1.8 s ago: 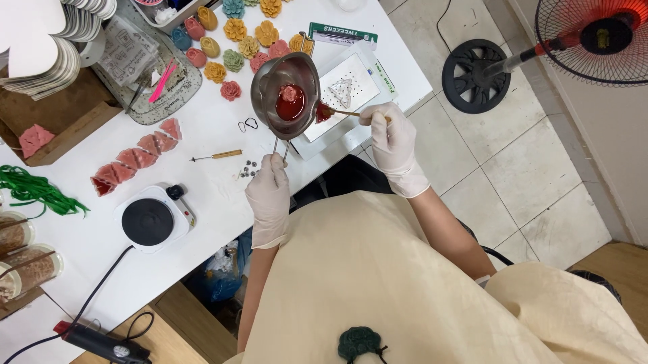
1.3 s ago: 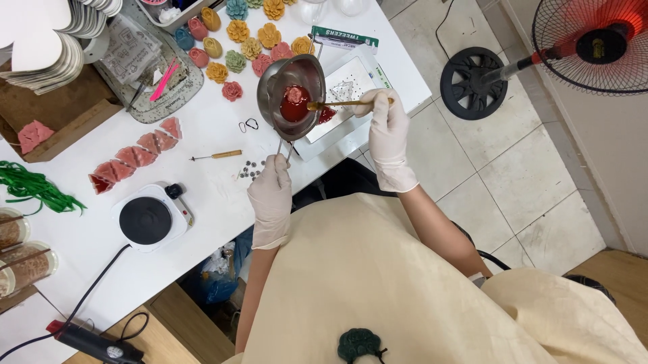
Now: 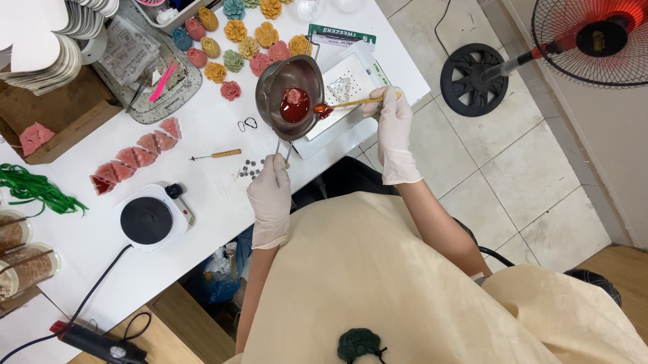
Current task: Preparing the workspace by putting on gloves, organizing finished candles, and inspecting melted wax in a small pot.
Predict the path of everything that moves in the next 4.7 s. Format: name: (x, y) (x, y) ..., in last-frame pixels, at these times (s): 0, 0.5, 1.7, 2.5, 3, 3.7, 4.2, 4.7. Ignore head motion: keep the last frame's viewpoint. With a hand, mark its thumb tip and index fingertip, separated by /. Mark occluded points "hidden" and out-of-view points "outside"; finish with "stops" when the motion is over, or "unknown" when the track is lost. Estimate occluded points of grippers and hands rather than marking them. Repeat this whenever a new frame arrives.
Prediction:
long gold spoon: (357, 102) (358, 109) (333, 101) (358, 103) (346, 118) (334, 103) (348, 103) (361, 109)
right hand: (391, 88)/(374, 96) (387, 102)/(375, 110) (366, 87)/(349, 95) (393, 91)/(377, 98) (356, 119)/(357, 122) (362, 90)/(346, 98) (382, 90)/(365, 97) (392, 99)/(377, 106)

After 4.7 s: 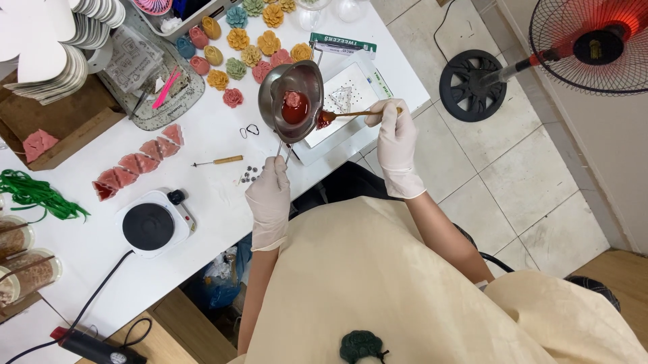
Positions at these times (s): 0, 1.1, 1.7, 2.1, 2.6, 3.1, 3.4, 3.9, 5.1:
long gold spoon: (360, 113) (338, 106) (360, 107) (360, 113) (355, 114) (339, 102) (336, 104) (359, 102) (357, 103)
right hand: (391, 104)/(377, 111) (368, 92)/(353, 101) (393, 93)/(376, 101) (392, 102)/(377, 110) (370, 114)/(364, 119) (367, 92)/(352, 98) (370, 89)/(353, 98) (393, 88)/(376, 96) (380, 95)/(369, 103)

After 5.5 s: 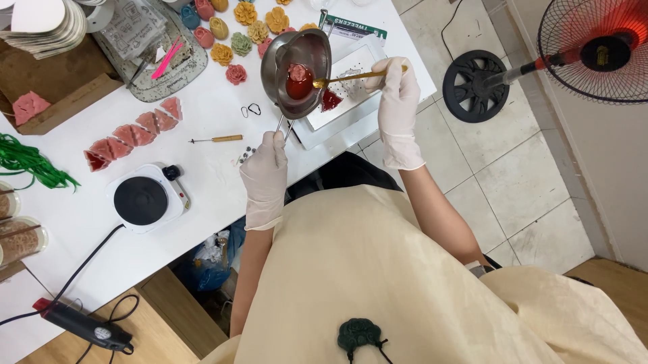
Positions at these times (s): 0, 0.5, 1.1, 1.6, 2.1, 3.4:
small steel melting pot: (296, 73) (300, 71) (297, 74) (295, 74) (297, 75) (225, 115)
long gold spoon: (359, 76) (343, 75) (357, 82) (371, 87) (359, 99) (231, 137)
left hand: (280, 135)/(276, 140) (282, 133)/(276, 141) (281, 135)/(276, 141) (280, 135)/(276, 140) (281, 135)/(276, 141) (234, 171)/(260, 177)
right hand: (398, 62)/(380, 70) (374, 58)/(357, 70) (393, 67)/(374, 76) (407, 73)/(390, 82) (379, 95)/(374, 101) (251, 138)/(245, 139)

